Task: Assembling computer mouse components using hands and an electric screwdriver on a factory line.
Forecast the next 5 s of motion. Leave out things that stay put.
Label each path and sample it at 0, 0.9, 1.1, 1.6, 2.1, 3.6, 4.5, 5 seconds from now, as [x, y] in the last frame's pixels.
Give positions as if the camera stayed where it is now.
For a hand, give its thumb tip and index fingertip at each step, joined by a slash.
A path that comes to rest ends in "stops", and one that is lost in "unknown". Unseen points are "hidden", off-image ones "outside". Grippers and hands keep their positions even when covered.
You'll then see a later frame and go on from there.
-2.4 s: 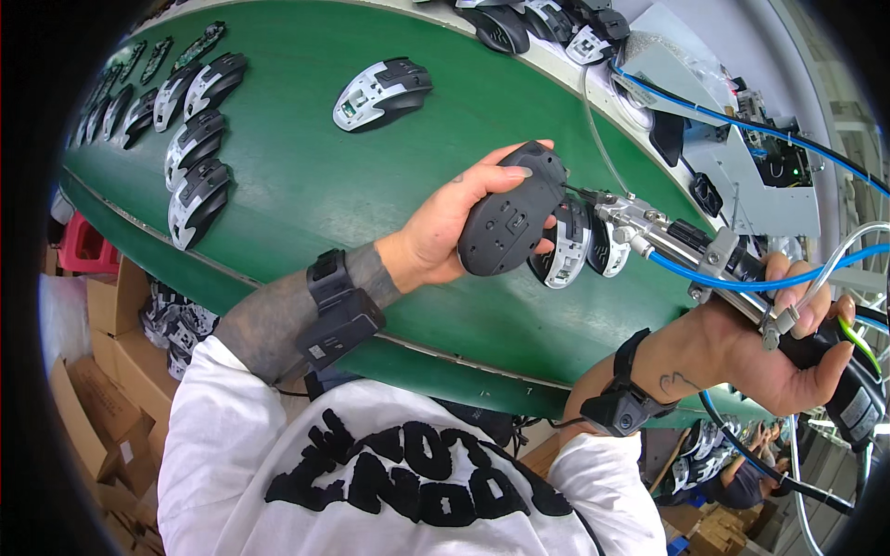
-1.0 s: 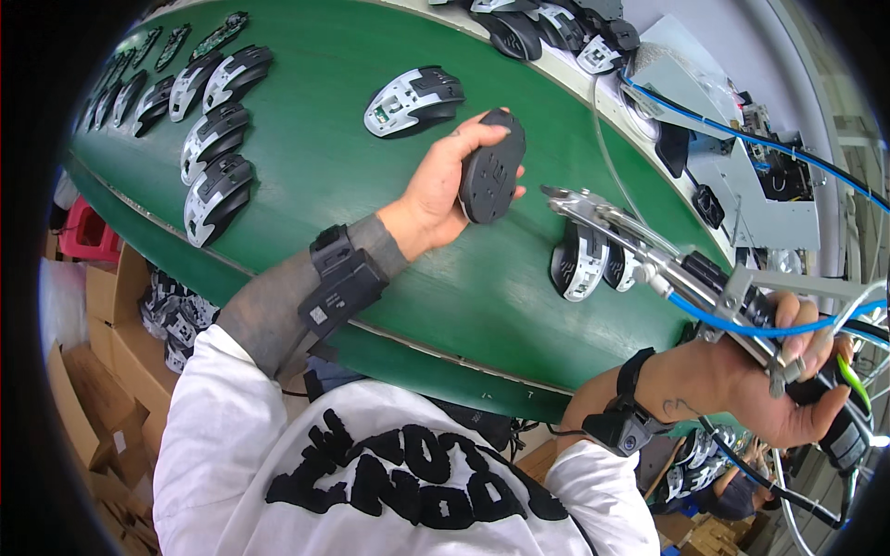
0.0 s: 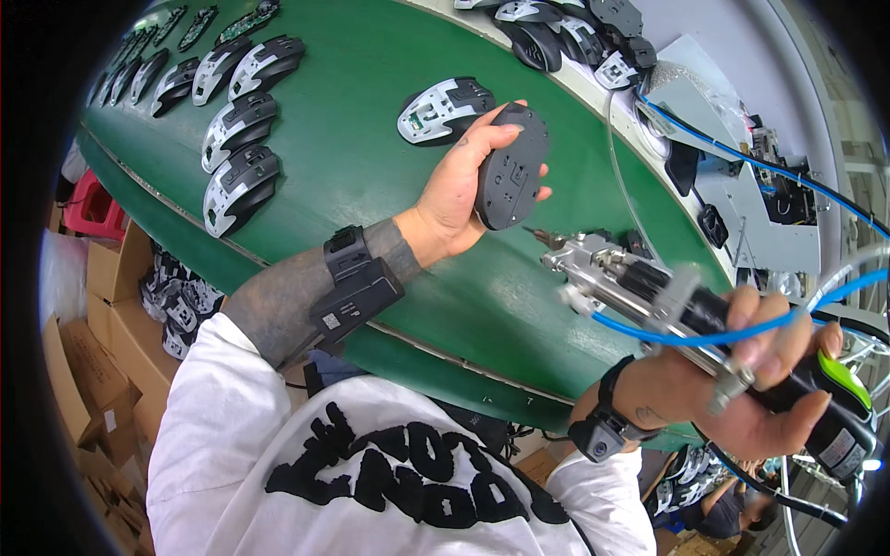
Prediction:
electric screwdriver with blue hose: [702, 313] [698, 330] [732, 348] [765, 323] [753, 298] [744, 338] [745, 369] [721, 345]
black and silver mouse: [512, 167] [538, 191] [603, 289] stops
black and silver mouse: [444, 111] [444, 111] [444, 111] [564, 204] [565, 209] [516, 147] [507, 153] [519, 172]
left hand: [506, 126]/[530, 114] [547, 153]/[561, 144] [517, 138]/[518, 76] [564, 181]/[572, 159] [558, 166]/[582, 161] [509, 98]/[531, 98] [510, 106]/[522, 105] [522, 122]/[541, 119]
right hand: [811, 434]/[840, 337] [814, 448]/[839, 355] [829, 419]/[842, 359] [838, 423]/[848, 370] [839, 397]/[845, 346] [840, 456]/[864, 381] [834, 493]/[863, 419] [837, 474]/[867, 372]

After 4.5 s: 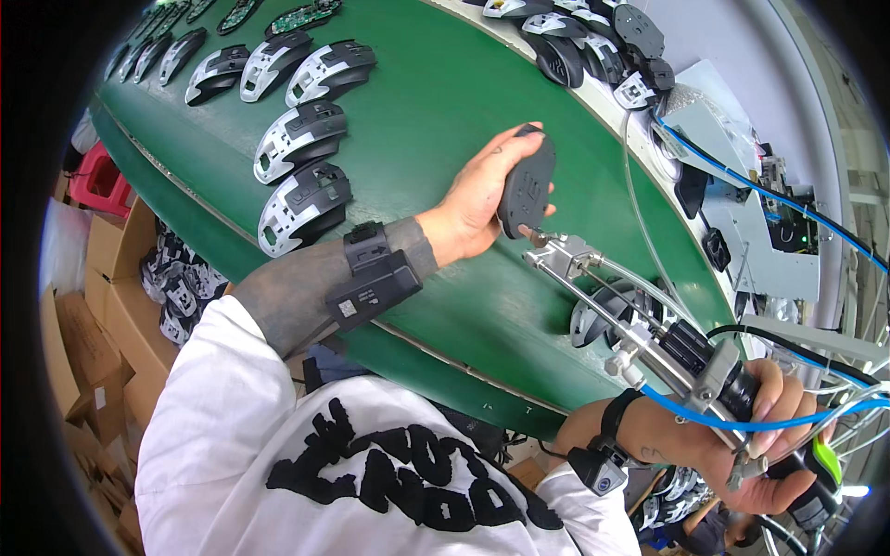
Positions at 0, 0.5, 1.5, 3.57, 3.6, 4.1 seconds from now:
electric screwdriver with blue hose: [716, 378] [692, 356] [765, 417] [716, 401] [715, 406] [692, 415]
black and silver mouse: [527, 182] [536, 199] [610, 299] stops
black and silver mouse: [331, 72] [331, 72] [331, 72] [331, 72] [331, 72] [396, 139]
left hand: [532, 139]/[541, 135] [541, 156]/[558, 149] unknown
right hand: [796, 493]/[825, 430] [793, 472]/[824, 388] [805, 409]/[808, 372] [737, 413]/[754, 374] [735, 415]/[755, 374] [679, 431]/[718, 366]

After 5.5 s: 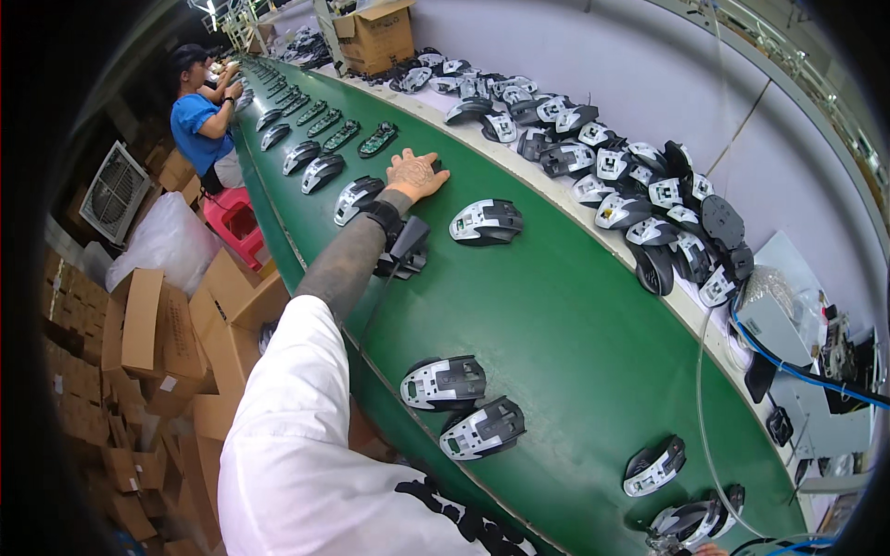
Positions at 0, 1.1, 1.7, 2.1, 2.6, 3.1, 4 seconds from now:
electric screwdriver with blue hose: [684, 548] outside outside hidden hidden hidden hidden
black and silver mouse: [423, 170] [433, 200] stops
black and silver mouse: [388, 284] [388, 284] [388, 284] [388, 284] [388, 284] [388, 284] [385, 146]
black and silver mouse: [444, 384] [444, 384] [414, 322] [406, 322] [364, 301] [273, 252] hidden
black and silver mouse: [483, 430] [483, 430] [447, 364] [445, 371] [385, 335] [285, 259] [281, 253]
left hand: [448, 174]/[433, 153] [504, 343]/[507, 289] [457, 378]/[450, 315] [464, 376]/[456, 312] [399, 338]/[380, 280] [303, 271]/[292, 236] [396, 147]/[376, 125]
right hand: outside/[726, 549] outside outside unknown

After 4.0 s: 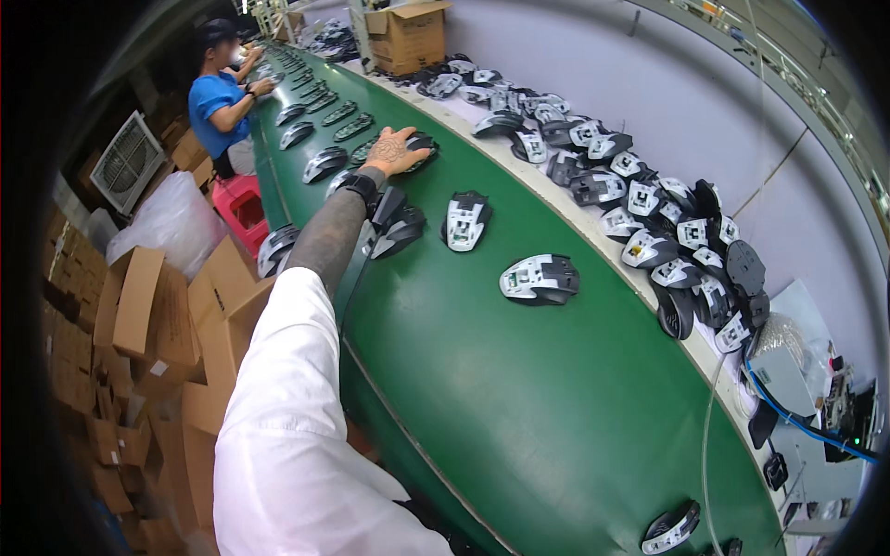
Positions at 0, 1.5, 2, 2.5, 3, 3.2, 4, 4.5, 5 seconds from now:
black and silver mouse: [540, 279] [540, 279] [540, 279] [540, 279] [540, 279] [540, 279] [636, 470] [619, 516] [618, 518]
black and silver mouse: [413, 150] [438, 171] stops
black and silver mouse: [399, 231] [390, 133] [391, 136] [393, 142] [405, 158] [412, 167] stops
left hand: [424, 152]/[405, 126] [404, 135]/[397, 115] [409, 140]/[413, 118] [415, 145]/[413, 126] [436, 131]/[430, 103] [558, 228]/[569, 189] [645, 419]/[669, 410] [621, 489]/[653, 463] [623, 489]/[654, 468]

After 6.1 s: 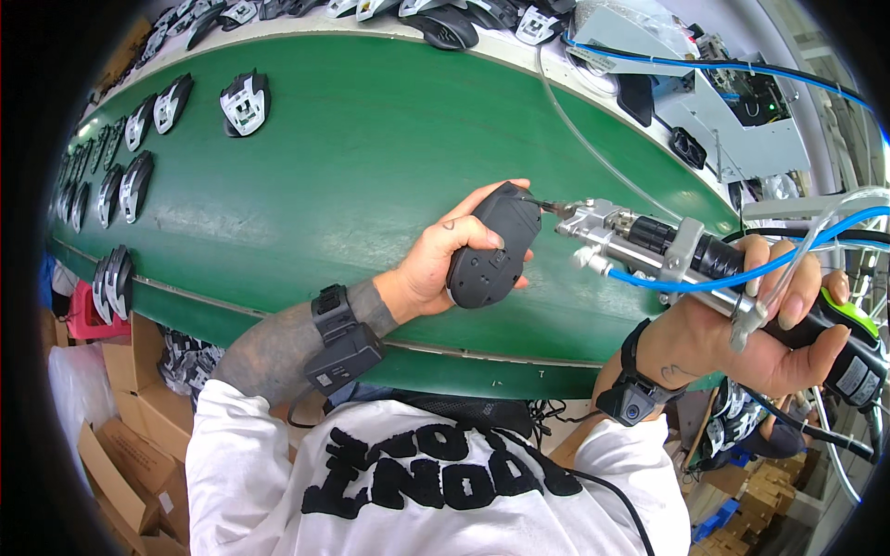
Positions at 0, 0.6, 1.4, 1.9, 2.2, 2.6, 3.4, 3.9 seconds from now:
electric screwdriver with blue hose: [716, 268] [681, 326] [694, 306] [656, 287] [752, 324] [767, 343] [756, 278] [722, 256]
black and silver mouse: [494, 246] [469, 219] [451, 193] [450, 196] [467, 175] [532, 156] [562, 235] [562, 235]
black and silver mouse: [245, 104] [245, 104] [245, 104] [245, 104] [245, 104] [245, 104] [485, 200] [485, 224]
left hand: [493, 239]/[523, 186] [475, 199]/[489, 158] [455, 168]/[470, 129] [459, 170]/[470, 137] [470, 145]/[469, 129] [543, 167]/[492, 98] [481, 163]/[492, 138] [486, 190]/[508, 159]
right hand: [835, 357]/[850, 287] [828, 428]/[844, 339] [831, 403]/[849, 315] [813, 371]/[819, 273] [826, 354]/[835, 278] [814, 341]/[820, 286] [843, 328]/[846, 273] [833, 322]/[835, 266]

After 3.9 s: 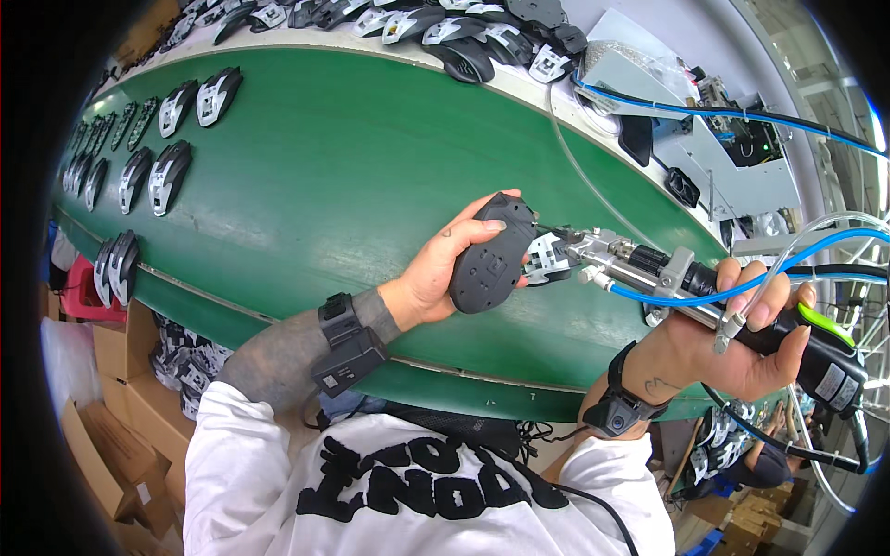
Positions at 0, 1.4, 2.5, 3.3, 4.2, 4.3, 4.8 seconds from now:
electric screwdriver with blue hose: [702, 289] [700, 317] [712, 300] [709, 292] [706, 313] [710, 320] [657, 339]
black and silver mouse: [492, 253] [429, 198] [483, 247] [484, 244] [480, 238] [473, 231] [467, 218]
left hand: [495, 222]/[515, 193] [511, 263]/[516, 246] [478, 209]/[513, 191] [487, 211]/[505, 184] [486, 216]/[499, 185] [478, 204]/[487, 175] [455, 187]/[484, 155]
right hand: [805, 344]/[806, 295] [810, 388]/[822, 308] [808, 371]/[816, 318] [808, 364]/[811, 310] [805, 400]/[818, 337] [807, 402]/[817, 342] [783, 421]/[799, 328]

